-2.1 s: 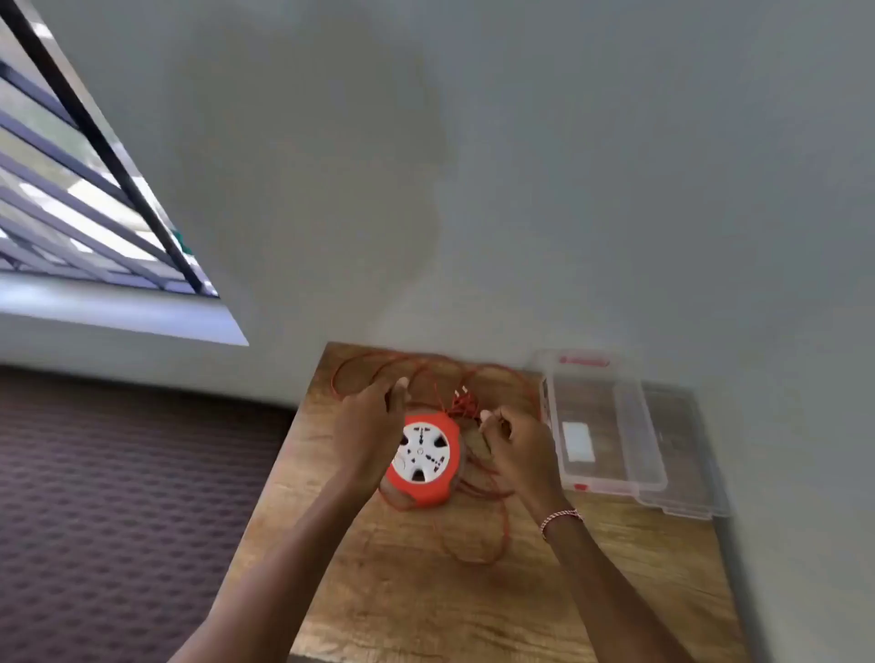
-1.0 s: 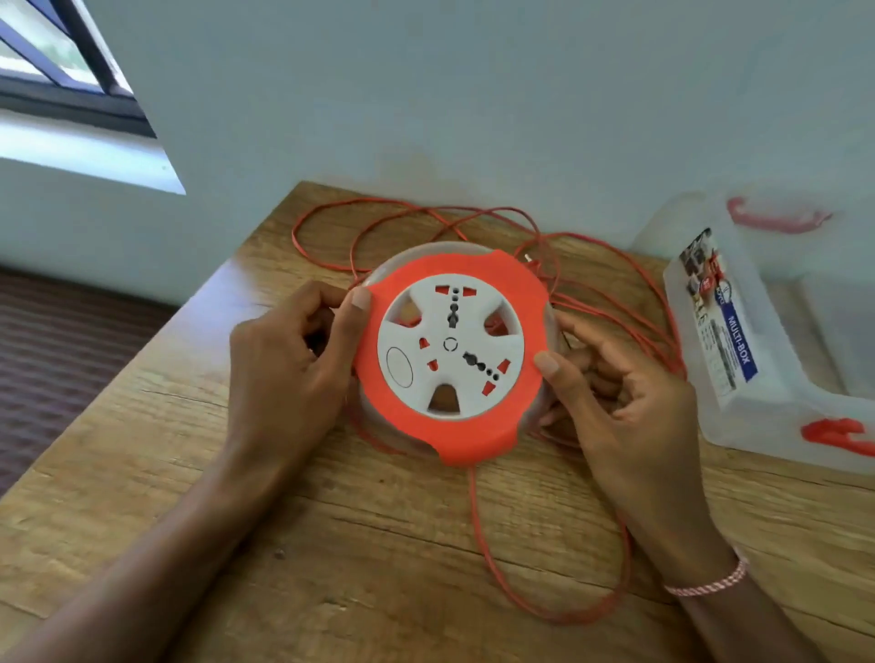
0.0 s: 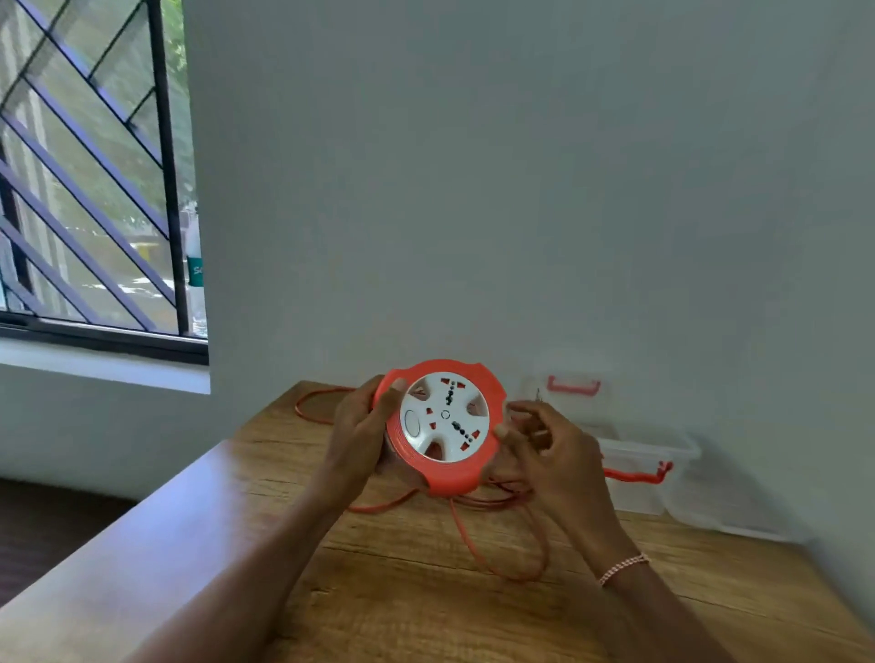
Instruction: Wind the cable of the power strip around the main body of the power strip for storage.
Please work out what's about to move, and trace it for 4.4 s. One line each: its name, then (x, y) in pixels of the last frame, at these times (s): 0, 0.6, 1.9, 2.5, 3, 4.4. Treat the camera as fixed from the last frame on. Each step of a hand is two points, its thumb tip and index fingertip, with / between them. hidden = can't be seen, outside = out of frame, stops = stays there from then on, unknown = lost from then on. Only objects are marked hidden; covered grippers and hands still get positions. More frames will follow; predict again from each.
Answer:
left hand: (402, 380)/(412, 394) (411, 385)/(421, 385) (392, 375)/(400, 375) (398, 376)/(404, 372) (403, 376)/(409, 370) (399, 378)/(401, 369)
right hand: (497, 422)/(507, 401) (418, 463)/(421, 389) (440, 448)/(438, 387) (456, 457)/(441, 392) (437, 397)/(473, 382) (424, 437)/(445, 377)

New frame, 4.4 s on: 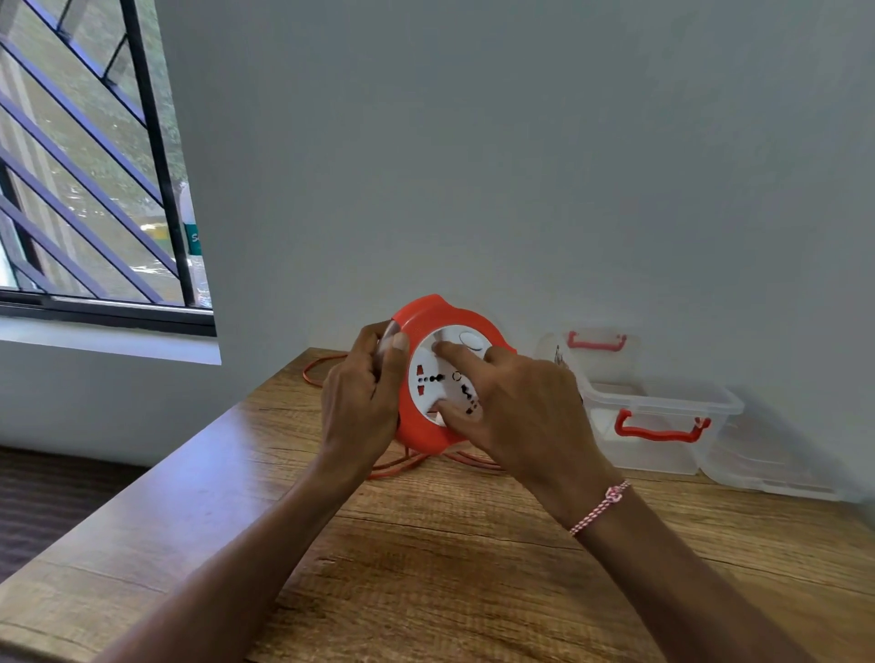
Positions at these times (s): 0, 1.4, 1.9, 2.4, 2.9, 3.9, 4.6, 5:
orange and white power strip reel with cable: (450, 373) (457, 367) (408, 345) (375, 326) (436, 367) (452, 371) (456, 381) (451, 373)
left hand: (399, 336)/(403, 327) (397, 335)/(396, 327) (347, 324)/(356, 327) (303, 309)/(322, 309) (374, 328)/(392, 334) (396, 336)/(398, 328) (404, 342)/(406, 338) (389, 339)/(395, 332)
right hand: (430, 399)/(451, 334) (451, 349)/(487, 329) (408, 475)/(419, 461) (492, 446)/(501, 439) (451, 401)/(452, 346) (454, 343)/(482, 347) (442, 407)/(455, 340) (456, 364)/(488, 346)

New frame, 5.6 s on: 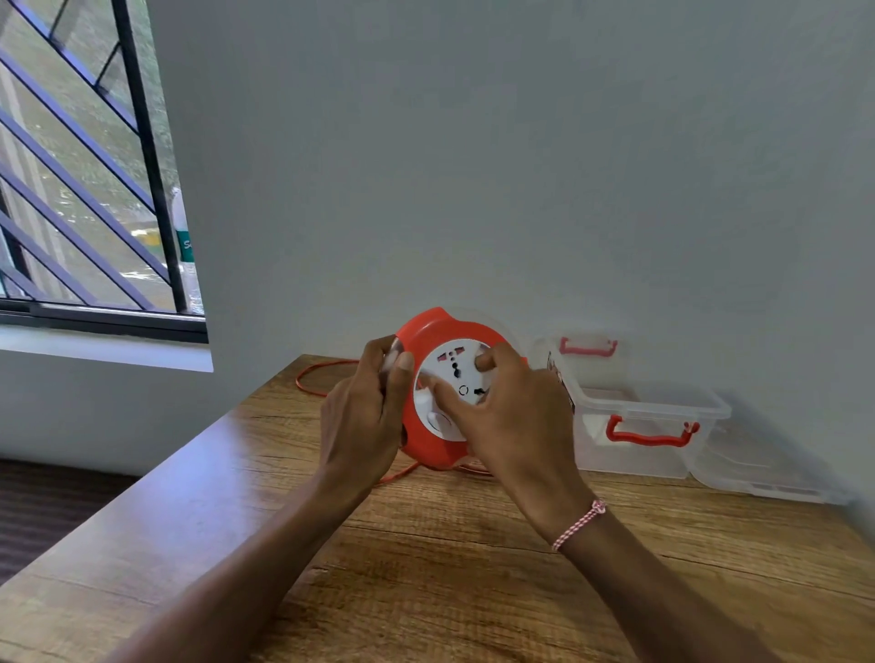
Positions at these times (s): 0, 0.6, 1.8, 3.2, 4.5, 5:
orange and white power strip reel with cable: (454, 388) (439, 372) (403, 344) (433, 383) (448, 389) (430, 373)
left hand: (403, 355)/(400, 343) (383, 347)/(383, 339) (326, 325)/(347, 325) (382, 345)/(391, 357) (392, 353)/(395, 351) (376, 346)/(379, 339)
right hand: (432, 374)/(475, 348) (431, 406)/(437, 337) (415, 484)/(404, 445) (446, 415)/(433, 357) (417, 400)/(453, 346) (446, 408)/(432, 347)

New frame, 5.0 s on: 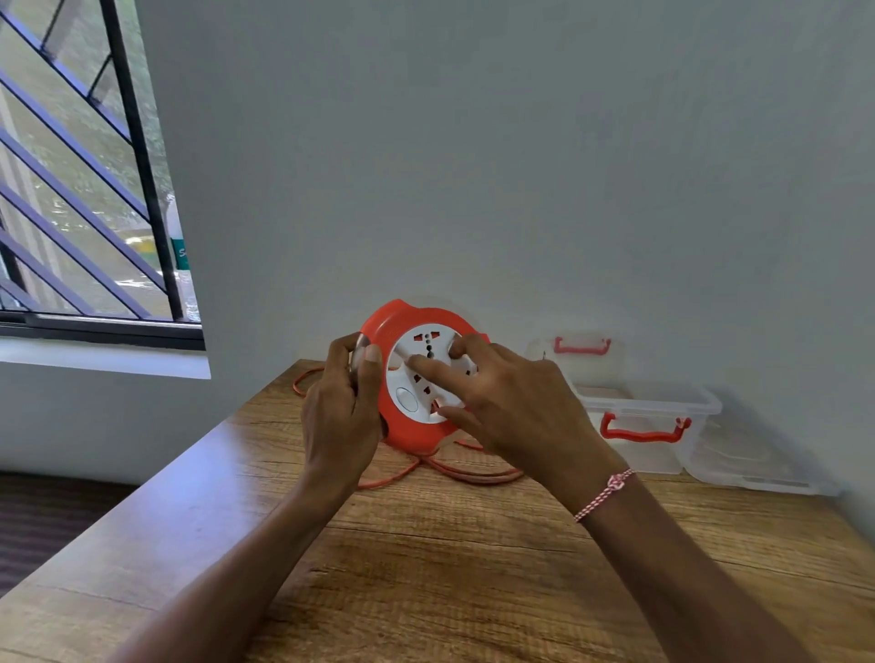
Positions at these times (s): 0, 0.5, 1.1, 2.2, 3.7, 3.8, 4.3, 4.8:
orange and white power strip reel with cable: (425, 376) (430, 374) (430, 376) (435, 380) (425, 378) (424, 378) (445, 397) (433, 386)
left hand: (370, 350)/(374, 343) (374, 354)/(377, 344) (374, 352)/(375, 339) (379, 349)/(382, 343) (369, 350)/(374, 350) (370, 350)/(373, 348) (402, 366)/(399, 363) (383, 357)/(382, 351)
right hand: (441, 410)/(426, 350) (413, 356)/(459, 337) (431, 405)/(427, 343) (408, 385)/(445, 336) (437, 398)/(453, 352) (436, 415)/(431, 355) (436, 366)/(467, 375) (430, 420)/(419, 352)

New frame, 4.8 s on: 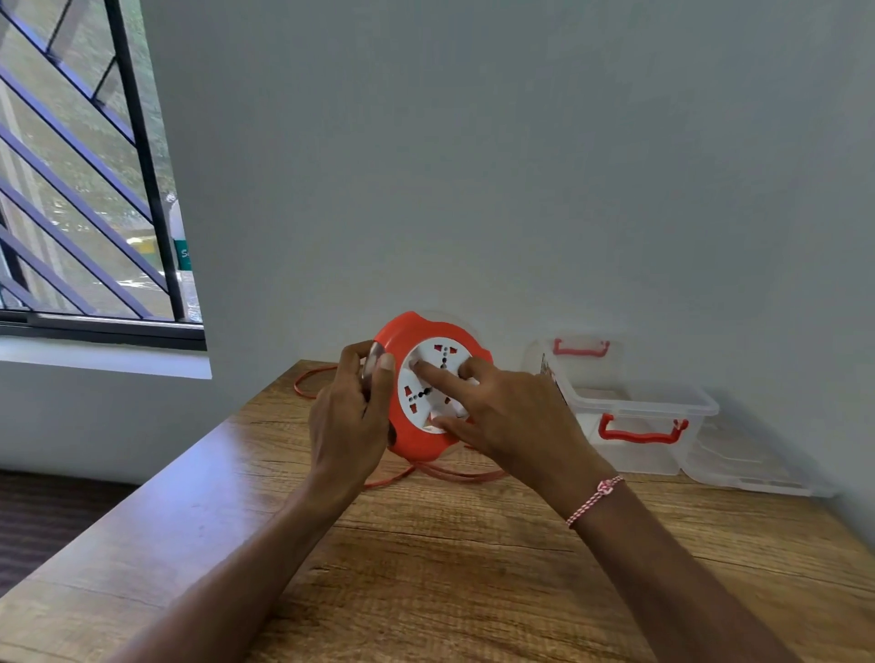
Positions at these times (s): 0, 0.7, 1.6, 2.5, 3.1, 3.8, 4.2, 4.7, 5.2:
orange and white power strip reel with cable: (433, 387) (426, 377) (432, 377) (428, 375) (430, 375) (421, 370) (441, 385) (429, 375) (438, 385)
left hand: (385, 357)/(384, 351) (375, 354)/(378, 350) (379, 354)/(387, 351) (377, 353)/(375, 347) (378, 352)/(376, 336) (371, 347)/(368, 336) (396, 360)/(389, 341) (377, 350)/(376, 342) (390, 354)/(388, 342)
right hand: (430, 420)/(420, 353) (441, 409)/(448, 352) (435, 397)/(452, 342) (429, 388)/(461, 346) (421, 404)/(432, 338) (439, 410)/(420, 344) (423, 370)/(463, 352) (437, 412)/(426, 343) (425, 373)/(463, 347)

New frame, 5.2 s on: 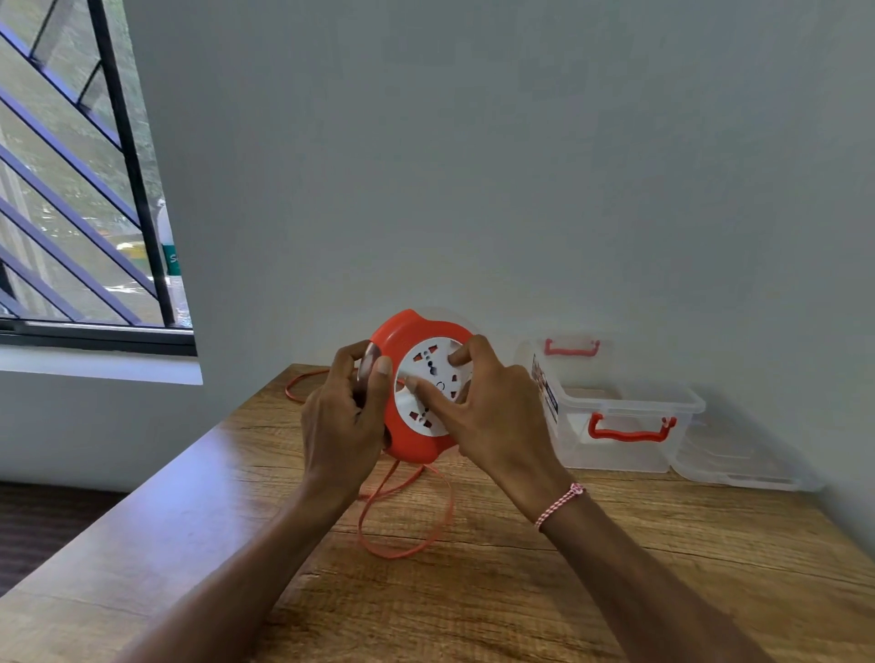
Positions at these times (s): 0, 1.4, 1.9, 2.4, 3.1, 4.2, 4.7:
orange and white power strip reel with cable: (427, 387) (375, 355) (417, 380) (424, 386) (414, 375) (423, 382) (432, 387)
left hand: (378, 357)/(376, 345) (312, 339)/(310, 333) (363, 351)/(360, 338) (374, 356)/(371, 342) (362, 352)/(359, 347) (376, 356)/(369, 342) (386, 361)/(379, 352)
right hand: (413, 376)/(452, 349) (492, 453)/(506, 450) (436, 414)/(409, 355) (435, 420)/(419, 361) (434, 408)/(425, 347) (433, 415)/(425, 349) (423, 369)/(458, 352)

